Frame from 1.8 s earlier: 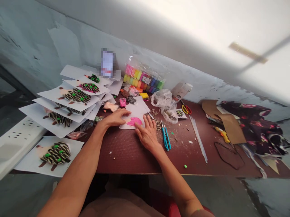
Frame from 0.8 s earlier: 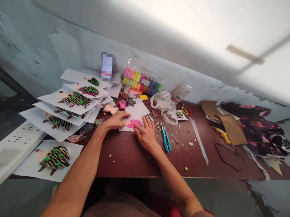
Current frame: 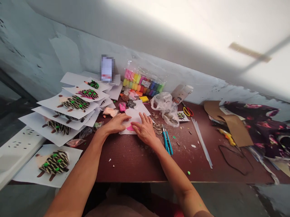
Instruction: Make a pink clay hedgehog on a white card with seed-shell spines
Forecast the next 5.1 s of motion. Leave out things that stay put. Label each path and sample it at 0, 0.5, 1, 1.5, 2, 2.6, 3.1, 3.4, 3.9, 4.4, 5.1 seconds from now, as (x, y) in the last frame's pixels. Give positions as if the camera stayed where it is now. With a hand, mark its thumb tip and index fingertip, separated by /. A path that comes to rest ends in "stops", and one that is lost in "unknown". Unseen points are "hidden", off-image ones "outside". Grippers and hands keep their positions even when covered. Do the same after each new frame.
pink clay lump in clear wrapper: (122, 107) (122, 107) (122, 107) (122, 107) (122, 107) (122, 107) (125, 106) (128, 105) (134, 115) (135, 118) (132, 121)
left hand: (122, 126)/(131, 119) (122, 126)/(131, 119) (122, 126)/(131, 119) (122, 126)/(131, 119) (122, 126)/(130, 118) (122, 117)/(129, 114) (122, 108)/(123, 102) (131, 109)/(129, 101) (135, 115)/(135, 109) (135, 117)/(134, 115) (134, 118)/(133, 118)
right hand: (133, 126)/(131, 123) (132, 127)/(131, 123) (134, 128)/(132, 123) (133, 128)/(132, 123) (139, 127)/(138, 122) (145, 123)/(143, 119) (143, 125)/(142, 127) (143, 124)/(142, 127) (139, 112)/(138, 115) (139, 117)/(140, 119) (133, 120)/(134, 119)

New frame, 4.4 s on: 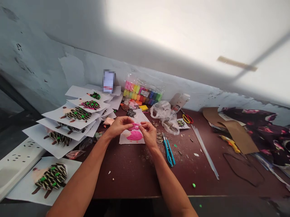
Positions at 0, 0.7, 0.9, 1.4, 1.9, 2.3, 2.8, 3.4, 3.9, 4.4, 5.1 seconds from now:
pink clay lump in clear wrapper: (135, 127) (132, 130) (132, 130) (132, 131) (126, 123) (127, 124) (127, 124) (124, 119) (121, 117) stops
left hand: (135, 126)/(133, 124) (134, 127)/(133, 126) (134, 127)/(133, 128) (136, 128)/(135, 130) (128, 119)/(127, 119) (130, 120)/(129, 120) (129, 120)/(129, 120) (122, 118)/(128, 113) (127, 127)/(134, 125) (128, 139)/(135, 128) (127, 140)/(134, 128)
right hand: (139, 125)/(140, 128) (133, 129)/(134, 128) (133, 129)/(133, 129) (136, 130)/(134, 131) (141, 130)/(139, 127) (137, 133)/(137, 134) (140, 130)/(138, 131) (144, 134)/(139, 131) (142, 136)/(135, 131) (142, 136)/(136, 131) (144, 136)/(138, 131)

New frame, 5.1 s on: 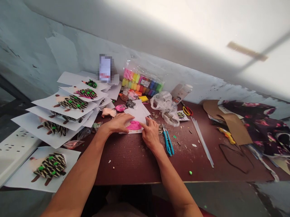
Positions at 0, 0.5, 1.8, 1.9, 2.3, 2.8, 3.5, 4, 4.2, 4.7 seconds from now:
right hand: (144, 127)/(138, 123) (138, 127)/(136, 123) (132, 127)/(131, 121) (131, 127)/(131, 121) (134, 127)/(133, 121) (136, 127)/(135, 122) (135, 128)/(136, 122) (139, 127)/(138, 122) (137, 128)/(137, 122) (133, 129)/(134, 123)

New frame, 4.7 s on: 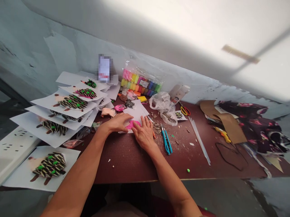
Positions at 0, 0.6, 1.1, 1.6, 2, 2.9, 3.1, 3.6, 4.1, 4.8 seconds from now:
left hand: (127, 130)/(134, 119) (127, 130)/(133, 119) (126, 129)/(133, 118) (126, 129)/(133, 118) (124, 128)/(133, 117) stops
right hand: (132, 128)/(133, 123) (136, 128)/(137, 121) (132, 126)/(132, 121) (131, 127)/(130, 120) (132, 130)/(130, 124) (127, 133)/(125, 127) (128, 133)/(127, 126) (133, 133)/(132, 126) (130, 135)/(129, 128) (136, 134)/(135, 129)

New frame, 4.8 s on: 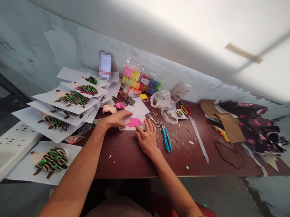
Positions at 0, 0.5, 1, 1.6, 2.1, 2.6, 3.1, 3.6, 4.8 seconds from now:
pink clay lump in clear wrapper: (121, 105) (121, 105) (121, 105) (121, 105) (121, 105) (121, 105) (121, 105) (121, 105) (136, 112)
left hand: (123, 124)/(132, 115) (123, 124)/(133, 115) (123, 124)/(133, 115) (123, 124)/(133, 115) (123, 124)/(133, 115) (123, 124)/(133, 115) (122, 123)/(133, 115) (124, 121)/(133, 115) (138, 115)/(139, 108)
right hand: (137, 132)/(135, 126) (140, 127)/(139, 120) (135, 126)/(136, 120) (132, 129)/(132, 123) (129, 129)/(128, 123) (127, 130)/(127, 124) (130, 127)/(130, 121) (130, 125)/(129, 119) (145, 117)/(143, 116)

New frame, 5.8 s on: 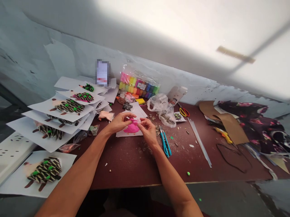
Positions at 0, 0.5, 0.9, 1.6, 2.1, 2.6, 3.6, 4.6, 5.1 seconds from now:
pink clay lump in clear wrapper: (134, 121) (134, 122) (134, 121) (134, 121) (130, 118) (118, 109) (114, 112) stops
left hand: (134, 122)/(136, 118) (132, 124)/(137, 120) (136, 122)/(138, 117) (137, 125)/(135, 120) (133, 120)/(133, 118) (118, 110)/(119, 105) (131, 133)/(137, 123) stops
right hand: (138, 123)/(138, 126) (138, 123)/(137, 126) (136, 125)/(135, 126) (136, 125)/(135, 126) (143, 121)/(141, 123) (140, 127)/(139, 128) (143, 127)/(139, 123) (144, 132)/(136, 125) (145, 133)/(137, 126)

